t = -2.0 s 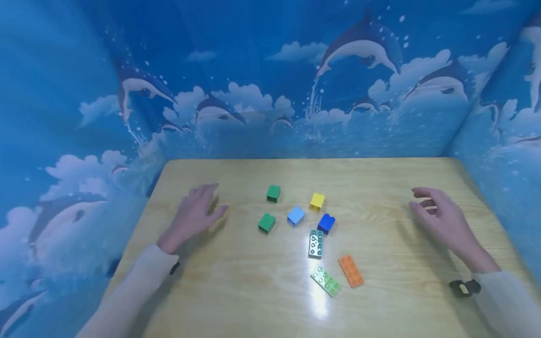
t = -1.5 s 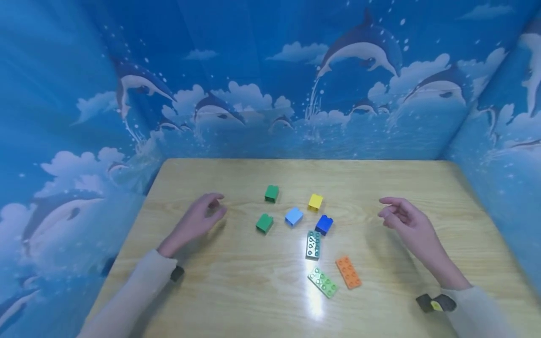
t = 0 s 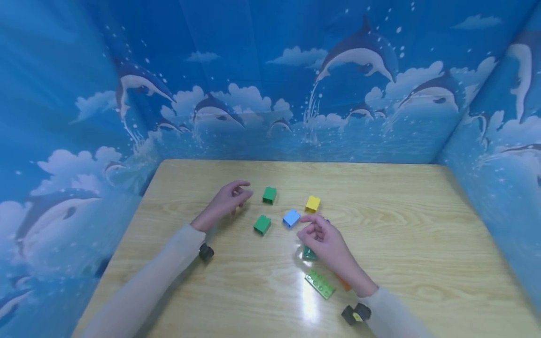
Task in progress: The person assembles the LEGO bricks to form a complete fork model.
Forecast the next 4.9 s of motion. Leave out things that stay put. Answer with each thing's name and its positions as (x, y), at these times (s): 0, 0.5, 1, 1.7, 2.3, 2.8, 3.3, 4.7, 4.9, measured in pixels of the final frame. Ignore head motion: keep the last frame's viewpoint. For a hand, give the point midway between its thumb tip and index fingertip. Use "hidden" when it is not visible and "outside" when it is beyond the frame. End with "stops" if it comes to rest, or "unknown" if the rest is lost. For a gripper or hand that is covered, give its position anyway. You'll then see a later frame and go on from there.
green square brick: (269, 195) (269, 195) (269, 195) (270, 196) (266, 199) (254, 202) (248, 207) (243, 207) (243, 208)
green square brick: (262, 224) (262, 224) (262, 224) (262, 223) (257, 227) (256, 228) (255, 227) (249, 199) (246, 200)
left hand: (249, 187) (261, 185) (269, 186) (270, 191) (266, 197) (257, 202) (251, 209) (243, 206) (243, 206)
right hand: (297, 228) (272, 226) (265, 222) (260, 222) (257, 225) (257, 226) (254, 223) (249, 197) (247, 197)

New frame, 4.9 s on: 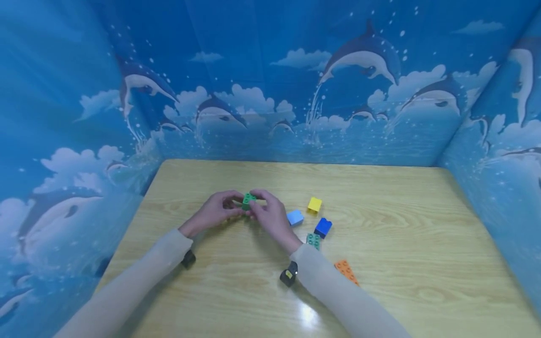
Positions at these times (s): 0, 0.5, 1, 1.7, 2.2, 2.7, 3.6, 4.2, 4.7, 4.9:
left hand: (245, 206) (245, 206) (245, 205) (244, 205) (237, 202) (229, 201) (259, 246) (300, 271) (316, 276) (319, 280)
right hand: (249, 197) (247, 197) (247, 197) (247, 194) (254, 191) (275, 193) (341, 228) (354, 258) (350, 274) (348, 276)

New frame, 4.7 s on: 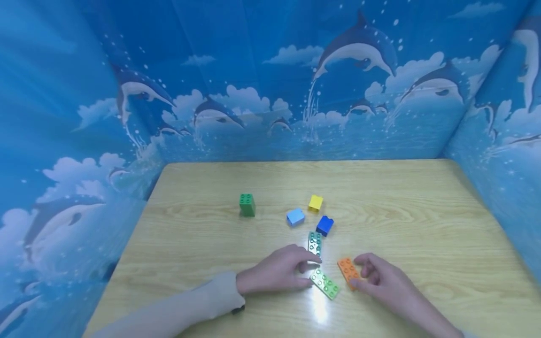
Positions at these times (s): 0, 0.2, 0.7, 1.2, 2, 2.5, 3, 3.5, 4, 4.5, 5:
light green flat brick: (325, 284) (325, 284) (320, 283) (309, 278) (303, 272) stops
orange flat brick: (350, 273) (351, 273) (351, 272) (347, 272) (341, 272) (335, 271) stops
left hand: (317, 275) (320, 279) (314, 279) (303, 277) (296, 275) stops
right hand: (352, 272) (350, 274) (350, 277) (351, 278) (347, 274) (339, 272) (335, 272) (334, 272) (337, 264) (341, 238) (331, 224)

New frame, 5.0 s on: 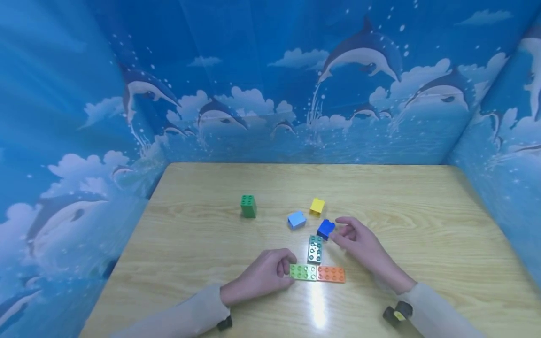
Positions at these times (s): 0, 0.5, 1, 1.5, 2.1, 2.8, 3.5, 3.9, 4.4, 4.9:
dark blue square brick: (325, 229) (326, 228) (329, 227) (331, 228) (333, 231) (333, 248) (342, 266) (343, 271) stops
right hand: (333, 228) (327, 226) (329, 226) (331, 224) (337, 224) (335, 246) (342, 268) (344, 275) stops

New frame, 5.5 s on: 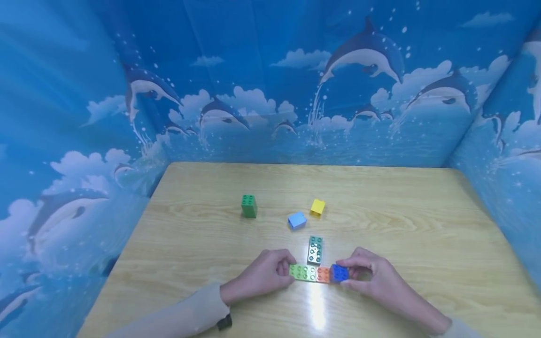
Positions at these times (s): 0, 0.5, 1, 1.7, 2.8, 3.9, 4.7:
yellow square brick: (317, 207) (317, 207) (317, 207) (317, 207) (318, 207) (326, 214) (337, 225)
right hand: (340, 275) (340, 276) (337, 273) (345, 229) (320, 206) (329, 208) (340, 222)

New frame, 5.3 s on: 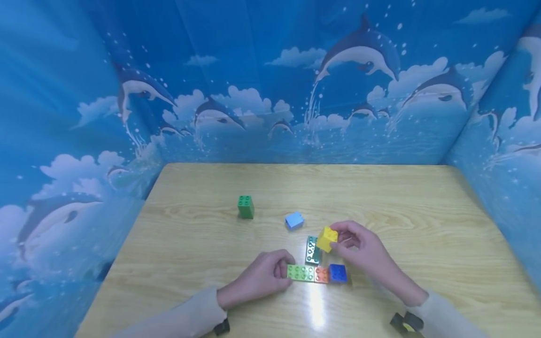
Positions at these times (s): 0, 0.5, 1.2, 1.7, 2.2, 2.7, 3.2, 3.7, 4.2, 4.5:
yellow square brick: (327, 239) (321, 261) (317, 272) stops
left hand: (292, 276) (292, 276) (292, 276) (292, 275) (292, 274) (291, 263) (284, 239) (284, 223) (294, 220) (296, 219)
right hand: (330, 237) (322, 261) (318, 274) stops

